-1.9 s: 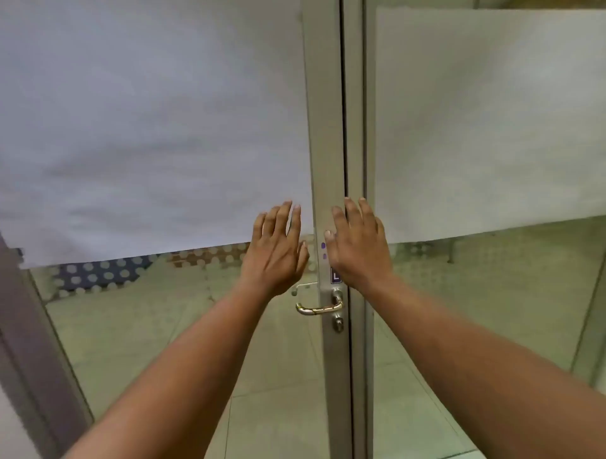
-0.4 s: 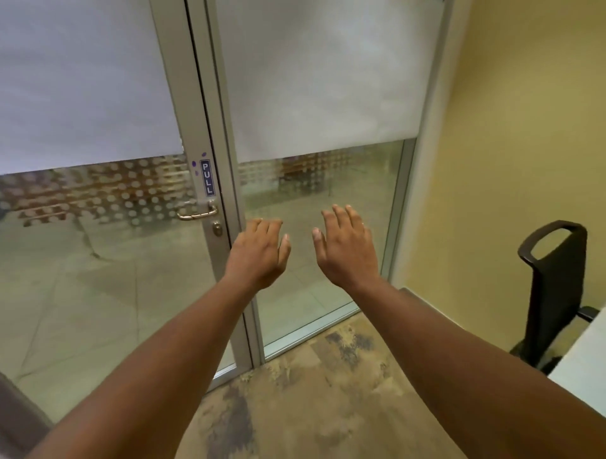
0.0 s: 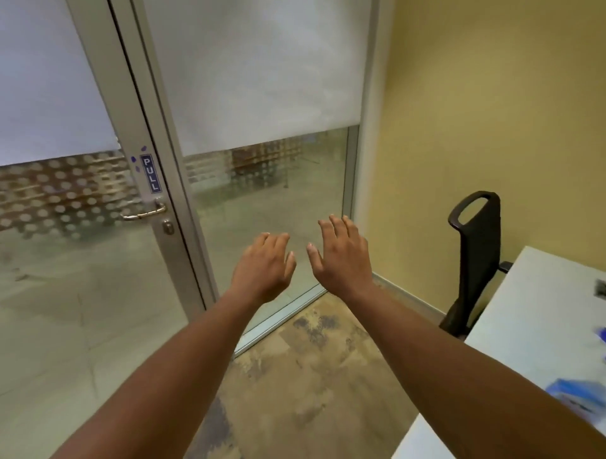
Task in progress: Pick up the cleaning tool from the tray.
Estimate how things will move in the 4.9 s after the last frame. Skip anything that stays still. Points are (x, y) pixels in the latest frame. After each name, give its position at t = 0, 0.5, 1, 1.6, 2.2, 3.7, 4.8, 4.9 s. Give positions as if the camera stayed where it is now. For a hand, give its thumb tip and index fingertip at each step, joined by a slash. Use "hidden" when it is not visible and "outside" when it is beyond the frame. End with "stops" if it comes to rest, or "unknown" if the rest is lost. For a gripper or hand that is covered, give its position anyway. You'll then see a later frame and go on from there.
orange cleaning cloth with black trim: hidden (565, 442) (565, 442) (565, 442) (560, 441) (575, 380) (553, 366) (555, 362)
left hand: (293, 252)/(285, 236) (339, 310)/(331, 286) (417, 343)/(413, 308) (529, 358)/(519, 331) (549, 385)/(546, 363) (562, 353)/(578, 388) (540, 332)/(550, 365) (530, 325)/(552, 362)
right hand: (311, 245)/(323, 225) (345, 304)/(368, 278) (439, 335)/(460, 324) (563, 403)/(573, 404) (565, 424)/(575, 416) (574, 375)/(587, 369) (534, 401)/(537, 399) (553, 374)/(555, 380)

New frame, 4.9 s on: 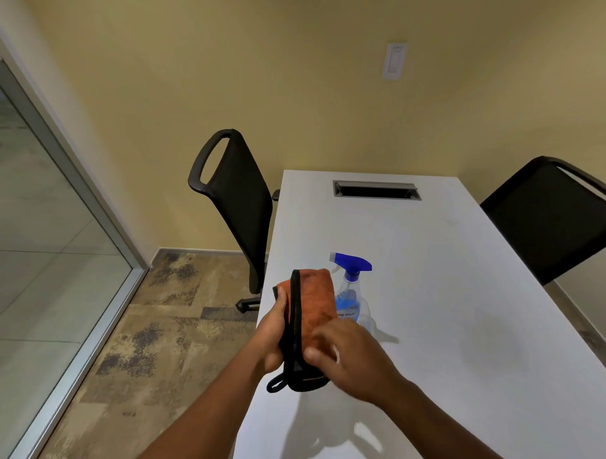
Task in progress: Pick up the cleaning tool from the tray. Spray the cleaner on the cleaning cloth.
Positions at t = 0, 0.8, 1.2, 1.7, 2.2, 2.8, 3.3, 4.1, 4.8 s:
orange cleaning cloth with black trim: (308, 324) (290, 323) (299, 330) (307, 323) (296, 314) (289, 294) (298, 288) (295, 294) (307, 315)
blue cleaner spray bottle: (348, 297) (348, 297) (348, 297) (348, 297) (348, 297) (353, 300) (360, 343) (390, 381) (393, 338)
left hand: (284, 287)/(313, 306) (271, 281)/(298, 288) (289, 283)/(302, 289) (300, 287)/(307, 289) (285, 284)/(290, 285) (275, 264)/(284, 269) (286, 259)/(298, 267) (282, 264)/(294, 271) (297, 281)/(305, 287)
right hand: (307, 348)/(312, 345) (296, 274)/(302, 278) (291, 280)/(282, 281) (312, 277)/(318, 287) (348, 279)/(366, 281) (346, 265)/(355, 268) (335, 265)/(336, 277) (328, 304)/(342, 310) (325, 252)/(340, 258)

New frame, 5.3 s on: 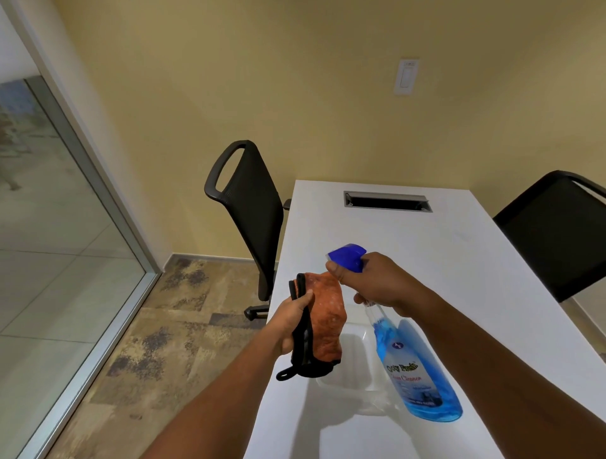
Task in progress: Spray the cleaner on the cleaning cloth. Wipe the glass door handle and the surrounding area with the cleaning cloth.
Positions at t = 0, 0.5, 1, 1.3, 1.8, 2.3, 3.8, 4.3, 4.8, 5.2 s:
orange cleaning cloth with black trim: (319, 323) (311, 315) (295, 318) (296, 320) (298, 315) (298, 315) (312, 336) (189, 398) outside outside
blue cleaner spray bottle: (400, 346) (387, 345) (355, 294) (349, 302) (355, 304) stops
left hand: (312, 291)/(318, 298) (303, 286)/(308, 292) (287, 290)/(293, 296) (289, 292)/(296, 299) (291, 290)/(295, 296) (291, 288)/(297, 296) (287, 304)/(296, 305) (150, 364)/(164, 352) outside outside
right hand: (330, 263)/(344, 272) (346, 263)/(355, 276) (342, 269)/(340, 260) (340, 276)/(340, 266) (345, 277)/(348, 266) (345, 282)/(346, 272) (325, 332)/(318, 327) (219, 408)/(220, 388) outside outside

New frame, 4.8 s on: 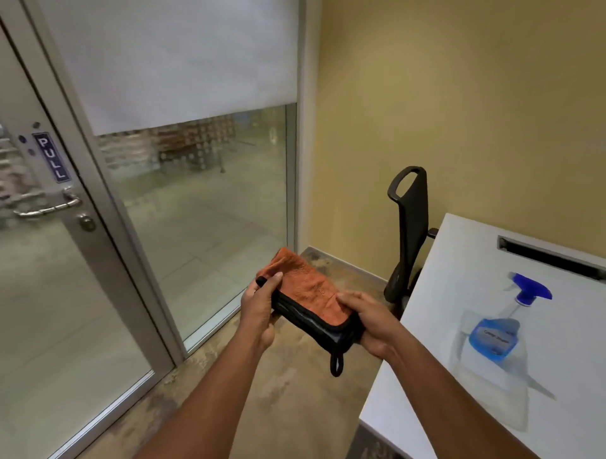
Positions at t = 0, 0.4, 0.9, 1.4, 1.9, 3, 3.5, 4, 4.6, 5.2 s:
orange cleaning cloth with black trim: (307, 298) (246, 275) (190, 225) (147, 196) (84, 166) (82, 136) (62, 137) (41, 129) (42, 142) (45, 144)
left hand: (282, 276)/(280, 274) (214, 265)/(209, 265) (163, 226)/(158, 224) (123, 206)/(122, 207) (68, 177)/(64, 171) outside outside outside stops
right hand: (334, 298)/(336, 297) (273, 277)/(271, 276) (219, 219)/(207, 218) (165, 189)/(160, 189) (50, 166)/(59, 159) (74, 131)/(76, 140) (51, 124)/(64, 126) (33, 128)/(37, 125) (45, 137)/(37, 130) (51, 141)/(42, 130)

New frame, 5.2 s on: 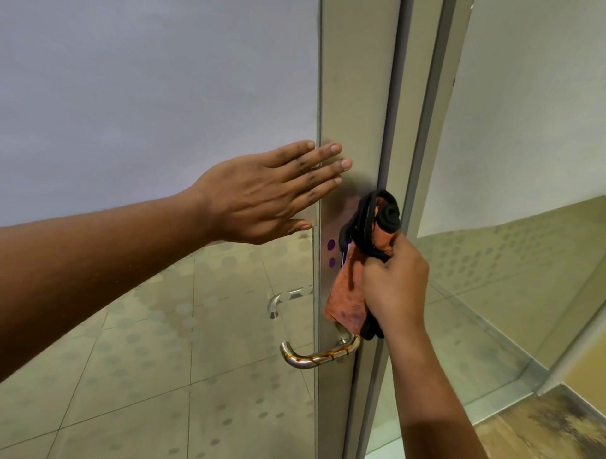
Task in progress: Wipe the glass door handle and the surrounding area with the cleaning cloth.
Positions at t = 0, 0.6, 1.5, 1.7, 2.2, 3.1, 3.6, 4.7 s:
orange cleaning cloth with black trim: (360, 260) (384, 282) (370, 279) (346, 277) (376, 304) (360, 340) (312, 329) (316, 305)
left hand: (314, 219)/(343, 165) (315, 219)/(344, 163) (313, 220)/(340, 165) (310, 218)/(338, 163) (313, 212)/(336, 154) (309, 212)/(334, 153) (311, 214)/(335, 158) (315, 215)/(341, 159)
right hand: (370, 256)/(364, 237) (377, 254)/(382, 216) (378, 264)/(352, 236) (360, 278)/(342, 233) (384, 290)/(352, 264) (362, 306)/(354, 286) (322, 299)/(321, 282) (331, 269)/(333, 251)

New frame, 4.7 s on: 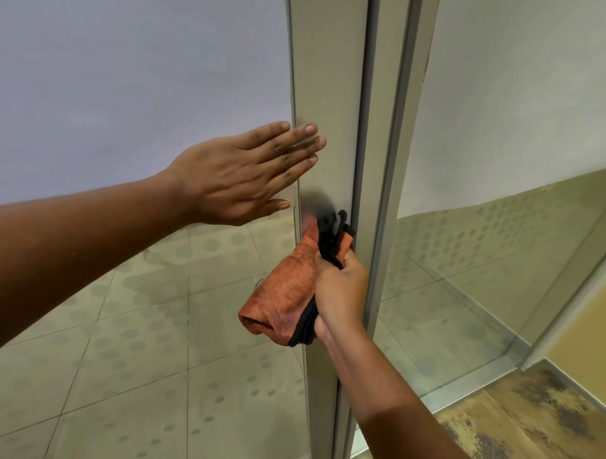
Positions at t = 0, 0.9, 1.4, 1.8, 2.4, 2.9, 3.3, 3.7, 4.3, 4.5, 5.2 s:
orange cleaning cloth with black trim: (296, 284) (351, 274) (327, 240) (336, 288) (316, 263) (348, 240) (322, 253) (345, 293) (342, 308) (342, 312) (342, 339)
left hand: (291, 196)/(315, 140) (291, 198)/(318, 143) (290, 196)/(318, 142) (291, 197)/(316, 143) (290, 195)/(316, 142) (291, 195)/(318, 143) (290, 197)/(318, 143) (291, 198)/(317, 144) (304, 248)/(331, 201) (296, 243)/(324, 197) (296, 246)/(325, 200)
right hand: (311, 249)/(312, 232) (365, 248)/(340, 215) (340, 241)/(327, 194) (343, 273)/(322, 239) (333, 266)/(306, 223) (366, 236)/(338, 190) (338, 260)/(311, 219) (353, 289)/(326, 260) (350, 302)/(325, 279) (344, 306)/(324, 289) (353, 325)/(330, 310)

